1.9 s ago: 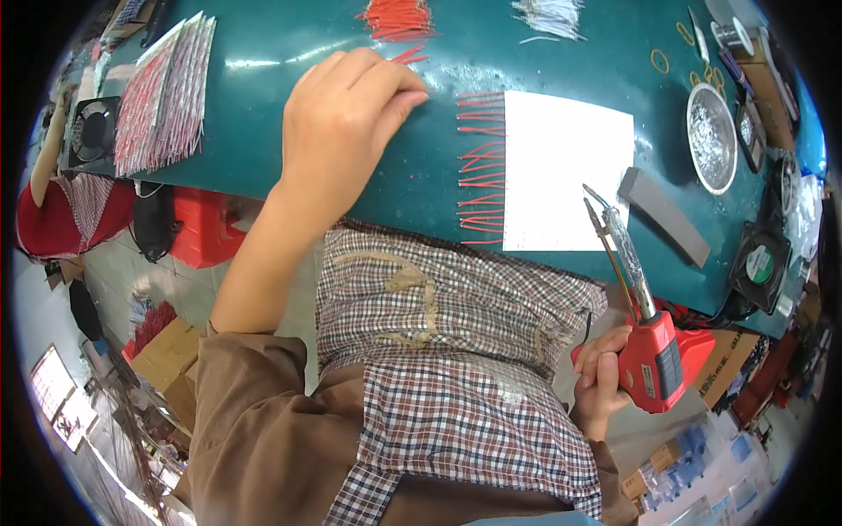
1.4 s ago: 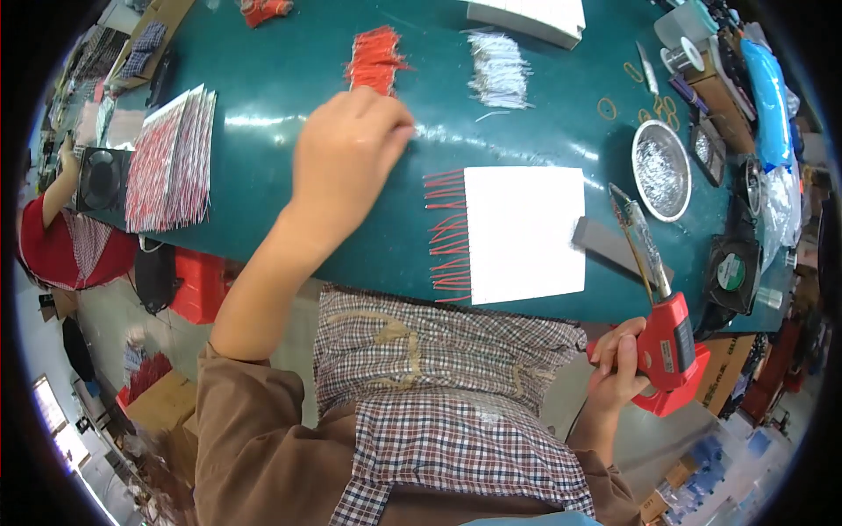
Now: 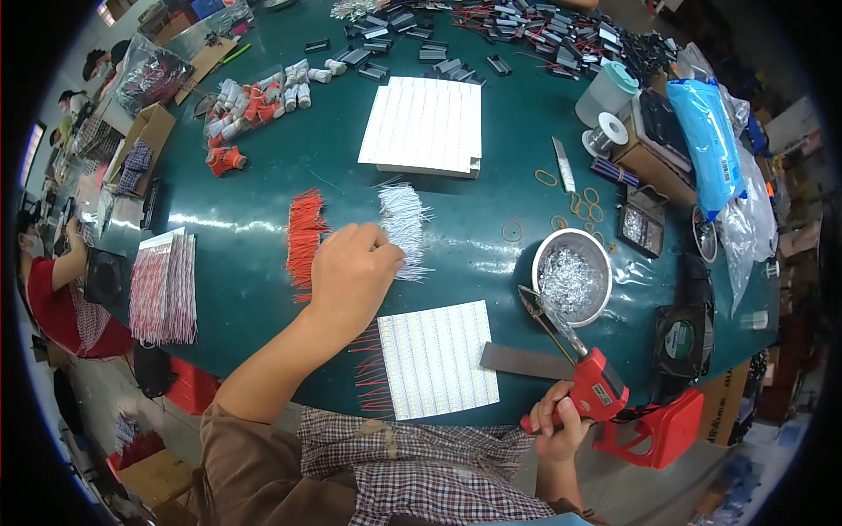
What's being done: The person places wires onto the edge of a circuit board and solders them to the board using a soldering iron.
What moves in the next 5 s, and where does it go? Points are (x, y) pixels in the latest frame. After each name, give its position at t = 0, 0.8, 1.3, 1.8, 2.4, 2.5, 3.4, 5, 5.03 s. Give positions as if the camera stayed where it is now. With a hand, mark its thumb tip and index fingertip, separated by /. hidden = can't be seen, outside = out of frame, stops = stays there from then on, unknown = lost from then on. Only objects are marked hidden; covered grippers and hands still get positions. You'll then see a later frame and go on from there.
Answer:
red soldering gun: (593, 368) (601, 381) (556, 372) (486, 399) (529, 373) (526, 378) (512, 422) stops
small bunch of white wires: hidden (399, 270) (424, 353) (430, 389) (378, 322) (378, 322) (386, 324) stops
left hand: (394, 263)/(397, 259) (391, 266)/(399, 267) (416, 356)/(423, 367) (422, 391)/(430, 403) (363, 328)/(366, 317) (358, 325)/(366, 315) (366, 336)/(376, 321) stops
right hand: (563, 401)/(556, 396) (562, 414)/(555, 402) (492, 418)/(509, 375) (430, 435)/(440, 390) (478, 424)/(494, 380) (480, 431)/(493, 387) (466, 448)/(479, 443) stops

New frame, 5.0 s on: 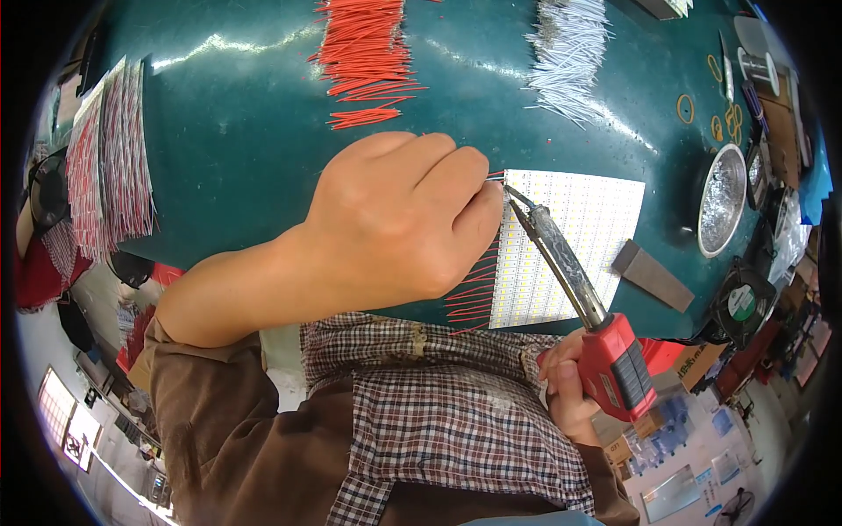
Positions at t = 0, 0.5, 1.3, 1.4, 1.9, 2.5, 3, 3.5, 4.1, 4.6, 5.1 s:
red soldering gun: (606, 341) (616, 348) (605, 347) (605, 346) (612, 350) (613, 350) (605, 342) (613, 346) (724, 380) (685, 355) (607, 355)
left hand: (464, 198)/(487, 185) (464, 202)/(490, 184) (464, 209)/(492, 193) (463, 208)/(494, 191) (464, 212)/(495, 192) (460, 216)/(495, 197) (459, 214)/(491, 193) (456, 214)/(488, 194) (454, 223)/(487, 203) (463, 216)/(499, 195) (461, 221)/(492, 204)
right hand: (555, 364)/(558, 358) (564, 370)/(569, 351) (554, 368)/(557, 359) (555, 367)/(557, 360) (562, 370)/(563, 365) (559, 377)/(568, 347) (554, 367)/(557, 358) (559, 364)/(561, 363) (696, 354)/(700, 344) (637, 361)/(648, 338) (556, 374)/(561, 359)

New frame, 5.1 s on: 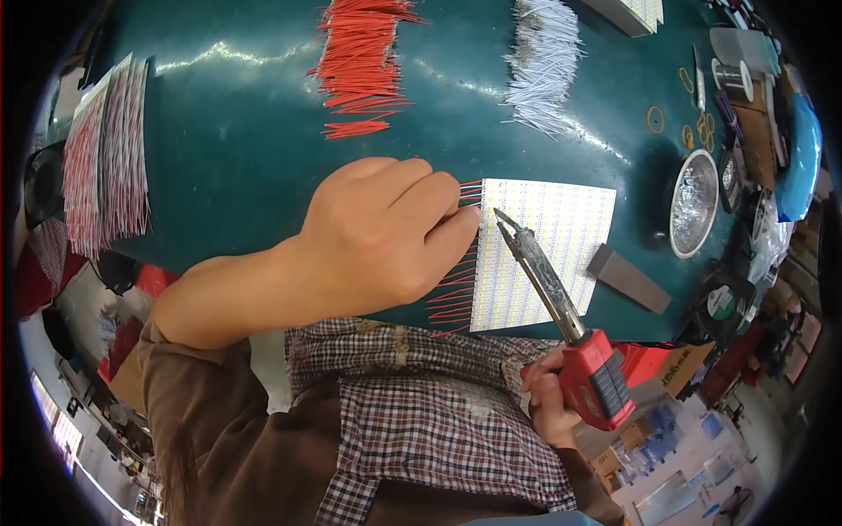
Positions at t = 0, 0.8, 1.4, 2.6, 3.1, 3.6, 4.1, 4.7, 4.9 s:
red soldering gun: (587, 355) (587, 353) (582, 350) (585, 355) (588, 352) (646, 298) (638, 309) (603, 297) (608, 298)
small bunch of white wires: (476, 206) (477, 204) (478, 206) (479, 205) (482, 200) (522, 286) (530, 320) (528, 334) (527, 336)
left hand: (442, 226)/(471, 209) (444, 225)/(474, 209) (443, 226)/(477, 208) (448, 218)/(480, 206) (450, 218)/(485, 203) (507, 293)/(501, 275) (517, 329)/(514, 324) (515, 340)/(520, 332) (510, 343)/(516, 338)
right hand: (538, 376)/(542, 362) (536, 373)/(537, 371) (533, 374)/(536, 375) (532, 377)/(536, 373) (536, 371)/(538, 369) (537, 325)/(595, 293) (519, 330)/(593, 299) (527, 334)/(575, 316) (523, 338)/(573, 318)

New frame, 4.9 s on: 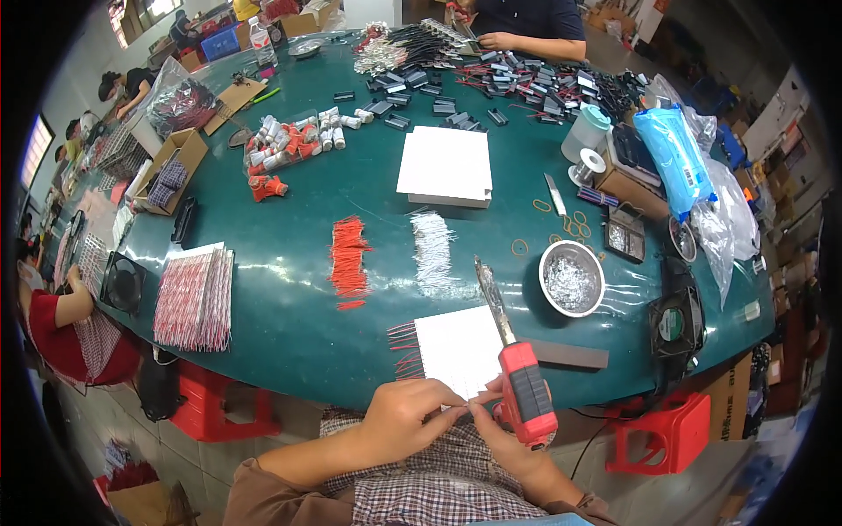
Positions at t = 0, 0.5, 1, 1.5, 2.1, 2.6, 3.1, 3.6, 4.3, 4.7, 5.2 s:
red soldering gun: (518, 363) (512, 371) (509, 371) (536, 343) (563, 327) (548, 352) (538, 400) (529, 406) (527, 405) (532, 403) (533, 407)
small bunch of white wires: (468, 404) (467, 397) (477, 399) (442, 312) (481, 375) (444, 354) (412, 334) (412, 334) (413, 335) (413, 334) (415, 342)
left hand: (457, 410)/(458, 403) (452, 405)/(459, 394) (451, 411)/(465, 397) (434, 336)/(440, 322) (471, 376)/(474, 378) (432, 380)/(432, 373) (408, 337)/(400, 337) (408, 337)/(399, 338) (408, 339)/(400, 339) (407, 339)/(400, 338) (410, 347)/(401, 344)
right hand: (472, 411)/(496, 383) (475, 410)/(502, 380) (480, 417)/(500, 383) (485, 403)/(500, 376) (486, 379)/(524, 345) (475, 410)/(503, 370) (499, 440)/(505, 412) (496, 435)/(503, 427) (494, 431)/(501, 439) (501, 430)/(505, 431) (502, 435)/(507, 434)

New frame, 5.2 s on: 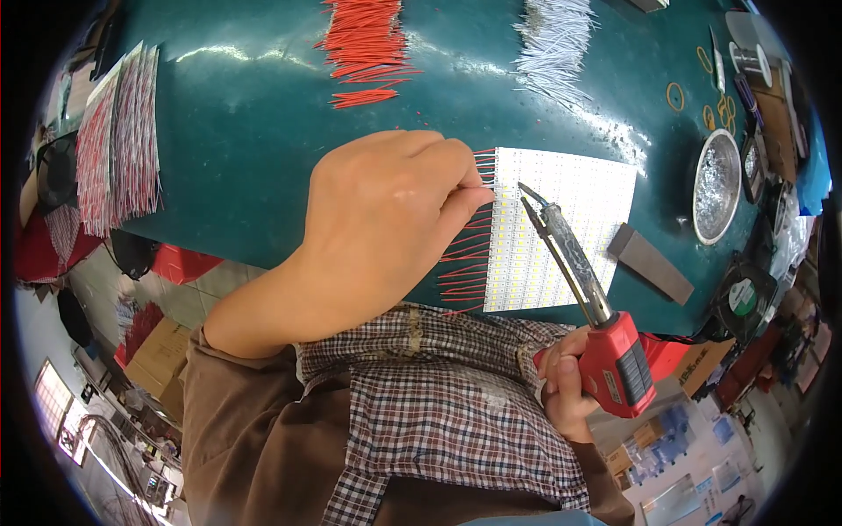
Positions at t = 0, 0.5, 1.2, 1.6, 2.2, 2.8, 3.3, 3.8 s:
small bunch of white wires: (487, 188) (484, 188) (486, 186) (485, 186) (483, 186) (485, 164) (488, 189) (490, 192)
left hand: (474, 192)/(461, 186) (471, 188)/(462, 183) (466, 185)/(459, 184) (468, 186)/(459, 182) (470, 186)/(461, 183) (461, 171)/(465, 161) (453, 206)/(482, 195) (449, 209)/(477, 196)
right hand: (559, 358)/(563, 352) (554, 357)/(559, 341) (550, 352)/(552, 358) (553, 354)/(556, 356) (553, 354)/(557, 353) (563, 357)/(572, 336) (560, 365)/(571, 338) (551, 361)/(556, 354)

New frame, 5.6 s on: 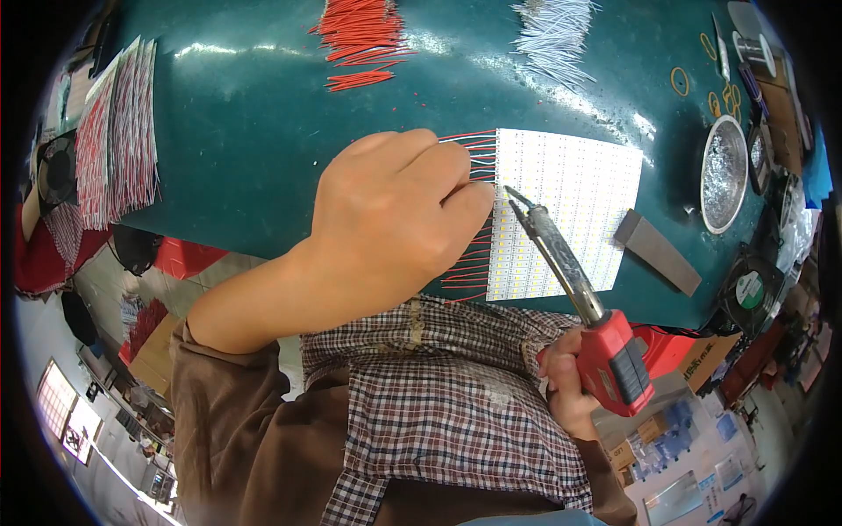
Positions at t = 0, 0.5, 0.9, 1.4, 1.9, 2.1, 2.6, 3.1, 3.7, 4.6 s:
red soldering gun: (605, 335) (608, 338) (603, 340) (600, 338) (621, 340) (633, 339) (642, 345) (640, 344) (640, 345) (604, 345)
small bunch of white wires: (488, 183) (488, 183) (490, 191) (489, 192) (488, 191) (482, 193) (468, 196) (468, 196) (468, 196) hidden
small bunch of white wires: hidden hidden hidden hidden hidden hidden hidden (533, 61) (487, 151) (490, 199)
left hand: (457, 200)/(481, 187) (456, 201)/(477, 188) (455, 205)/(475, 194) (455, 207)/(471, 195) (455, 206)/(472, 195) (483, 166)/(493, 153) (525, 69)/(518, 60) (513, 67)/(508, 47) (475, 155)/(484, 140) (446, 215)/(485, 200)
right hand: (549, 354)/(554, 353) (553, 360)/(565, 337) (550, 361)/(558, 350) (547, 359)/(553, 362) (569, 359)/(572, 357) (583, 356)/(585, 350) (595, 357)/(594, 353) (591, 359)/(594, 350) (590, 357)/(592, 353) (549, 366)/(560, 352)

